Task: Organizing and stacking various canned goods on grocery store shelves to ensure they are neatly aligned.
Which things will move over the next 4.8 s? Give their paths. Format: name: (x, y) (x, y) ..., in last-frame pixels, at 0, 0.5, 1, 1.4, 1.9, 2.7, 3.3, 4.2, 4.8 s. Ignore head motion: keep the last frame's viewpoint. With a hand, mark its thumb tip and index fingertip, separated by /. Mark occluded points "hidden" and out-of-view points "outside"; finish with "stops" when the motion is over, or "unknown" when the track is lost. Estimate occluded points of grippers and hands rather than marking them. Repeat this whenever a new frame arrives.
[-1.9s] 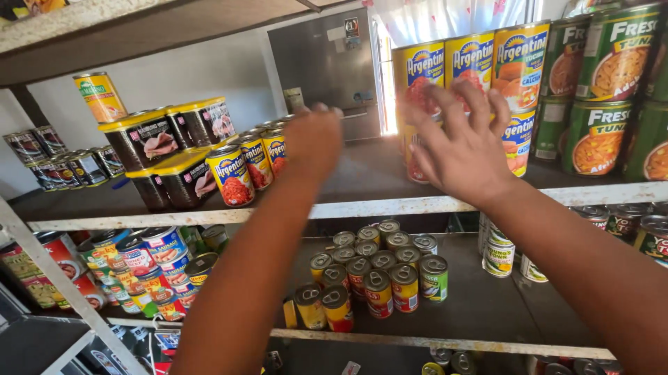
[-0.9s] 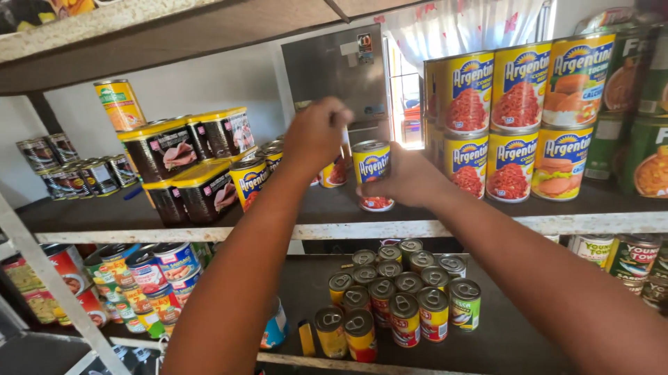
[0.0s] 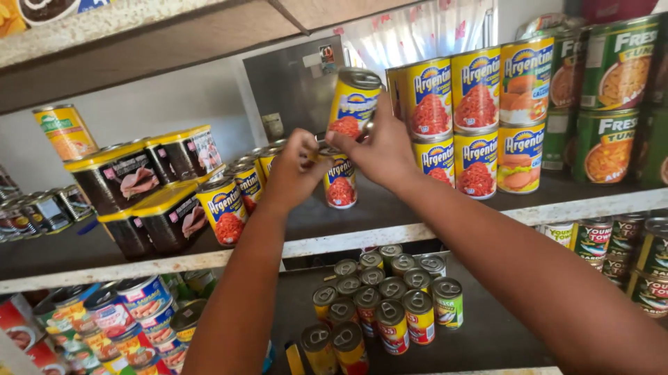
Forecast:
small yellow Argentina corned beef can: (353, 106) (318, 117) (316, 124) (323, 121) (354, 114) (369, 104) (371, 104) stops
small yellow Argentina corned beef can: (338, 179) (336, 183) (336, 183) (338, 180) (361, 169) (376, 152) (378, 150) stops
left hand: (330, 159)/(315, 150) (337, 177)/(312, 149) (336, 179)/(326, 155) (338, 178)/(327, 158) (363, 178)/(348, 163) (380, 158)/(366, 146) (377, 153)/(362, 140) (378, 127)/(363, 124) (381, 127)/(365, 124)
right hand: (329, 138)/(367, 98) (318, 150)/(341, 97) (329, 165)/(356, 108) (366, 210)/(385, 203) (361, 217)/(354, 195) (357, 217)/(361, 209) stops

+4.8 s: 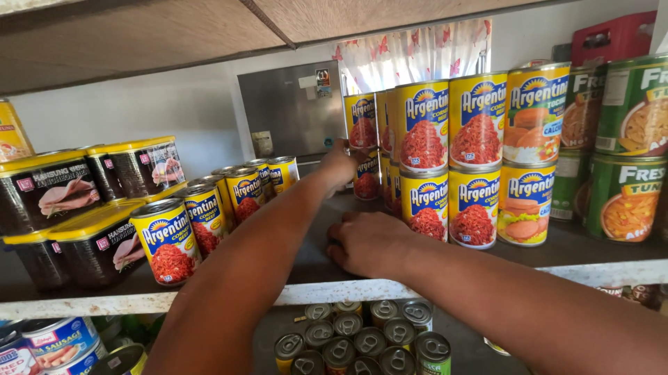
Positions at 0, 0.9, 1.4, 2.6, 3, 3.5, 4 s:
small yellow Argentina corned beef can: (283, 178) (303, 195) (315, 206) (338, 222) (340, 224) (344, 153) (312, 151)
small yellow Argentina corned beef can: (245, 195) (245, 195) hidden (271, 213) (292, 218) (315, 227) (321, 231)
left hand: (367, 149)/(350, 145) (303, 160)/(301, 157) (305, 166)/(309, 163) (266, 177)/(267, 169) (284, 204)/(282, 186) (320, 241)/(309, 212) (326, 250)/(315, 209)
right hand: (332, 254)/(338, 246) (336, 252)/(341, 245) (337, 241)/(361, 222) (319, 244)/(347, 183) (334, 251)/(340, 188) (321, 184)/(360, 134) (287, 183)/(330, 142)

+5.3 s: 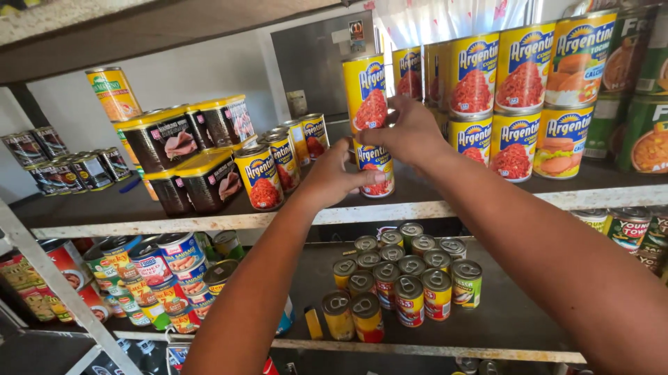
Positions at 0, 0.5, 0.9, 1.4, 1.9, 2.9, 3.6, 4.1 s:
small yellow Argentina corned beef can: (366, 95) (367, 90) (382, 85) (409, 74) (405, 79) (408, 75) (412, 71) (417, 70)
small yellow Argentina corned beef can: (375, 167) (373, 160) (386, 149) (405, 137) (408, 140) (412, 134) (416, 130) (418, 129)
left hand: (381, 175)/(364, 144) (382, 170)/(364, 135) (393, 160)/(377, 135) (410, 151)/(408, 134) (414, 152)/(412, 128) (417, 143)/(414, 122) (426, 114)/(409, 108) (419, 91)/(406, 84)
right hand: (362, 140)/(375, 112) (373, 138)/(404, 110) (382, 193)/(381, 179) (387, 192)/(396, 188) (385, 191)/(392, 183) (387, 186)/(386, 181) stops

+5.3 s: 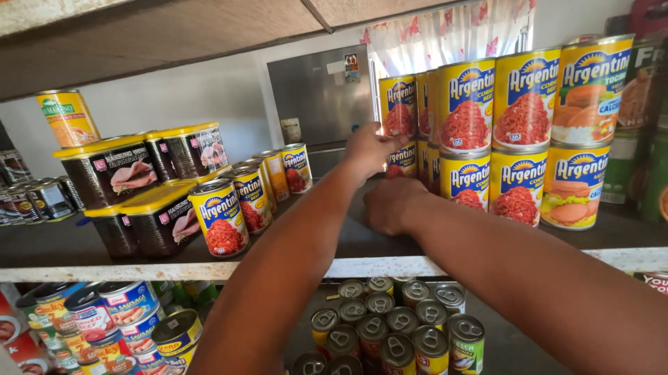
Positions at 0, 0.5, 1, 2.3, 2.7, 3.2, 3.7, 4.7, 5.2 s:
small yellow Argentina corned beef can: (296, 169) (306, 170) (308, 170) (361, 187) (371, 193) (371, 194) (371, 125) (349, 134) (356, 131)
small yellow Argentina corned beef can: (273, 176) hidden hidden (322, 184) (332, 193) (334, 196) (354, 202) (363, 208) (363, 209)
left hand: (407, 139)/(393, 132) (306, 155)/(303, 153) (309, 149)/(307, 146) (322, 156)/(324, 150) (329, 163)/(332, 150) (350, 181)/(325, 158) (355, 196)/(351, 163) (367, 200)/(360, 173) (367, 200)/(362, 170)
right hand: (376, 216)/(378, 216) (361, 218)/(360, 210) (360, 214)/(364, 201) (362, 173)/(373, 159) (355, 180)/(378, 153) (355, 186)/(381, 153) (368, 115)/(392, 82) (350, 173)/(366, 76) (356, 171)/(386, 82)

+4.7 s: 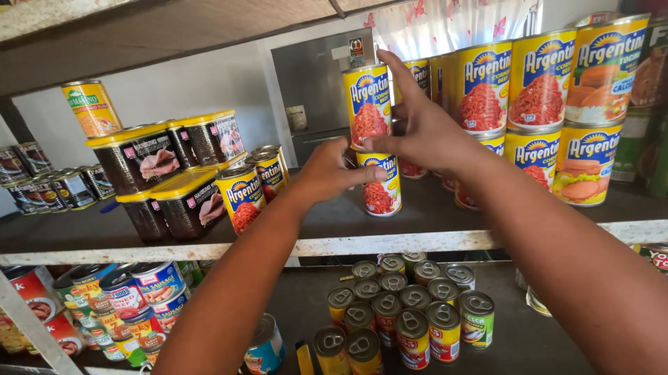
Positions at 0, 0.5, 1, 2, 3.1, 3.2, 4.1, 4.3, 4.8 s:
small yellow Argentina corned beef can: (368, 107) (374, 106) (369, 106) (412, 91) (413, 93) (414, 92) (428, 95) stops
small yellow Argentina corned beef can: (379, 182) (380, 183) (378, 183) (411, 165) (419, 160) (419, 160) (431, 160) stops
small yellow Argentina corned beef can: (273, 170) (273, 170) (273, 170) (273, 170) (273, 170) (273, 170) (273, 170) (279, 171) (292, 175)
left hand: (383, 175)/(374, 151) (383, 175)/(376, 147) (375, 175)/(368, 149) (393, 133)/(403, 131) (420, 129)/(408, 115) (422, 129)/(409, 119) (356, 130)/(356, 123) (296, 143)/(288, 137) (296, 145)/(295, 142)
right hand: (367, 148)/(382, 52) (371, 147)/(401, 58) (368, 148)/(360, 78) (385, 151)/(391, 134) (387, 205)/(385, 196) (389, 202)/(387, 197) (379, 206)/(380, 200) (377, 208)/(378, 201) (375, 202)/(377, 195)

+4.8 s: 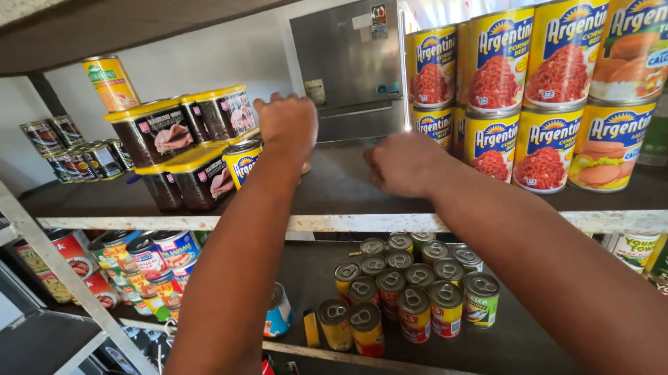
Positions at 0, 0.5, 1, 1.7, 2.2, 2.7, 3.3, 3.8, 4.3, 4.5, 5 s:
small yellow Argentina corned beef can: (295, 148) (366, 162) (369, 158) (453, 93) (432, 68) (438, 68) (434, 73) (431, 76) (435, 72) stops
small yellow Argentina corned beef can: hidden hidden (286, 166) (412, 168) (431, 161) (432, 158) (433, 160) (431, 162) (436, 158) stops
left hand: (303, 119)/(302, 117) (374, 122)/(365, 120) (280, 138)/(273, 118) (409, 143)/(396, 125) (434, 145)/(401, 101) (440, 133)/(420, 86) (437, 119)/(424, 109) (440, 117)/(415, 112) (442, 116)/(426, 110) (443, 116)/(425, 106) (439, 141)/(422, 95)
right hand: (376, 176)/(380, 170) (357, 159)/(378, 124) (359, 158)/(365, 118) (443, 92)/(450, 34) (422, 69)/(417, 19) (427, 65)/(430, 21) (444, 55)/(451, 25) (485, 62)/outside (477, 81)/(497, 13) (493, 73)/outside (438, 70)/(420, 28)

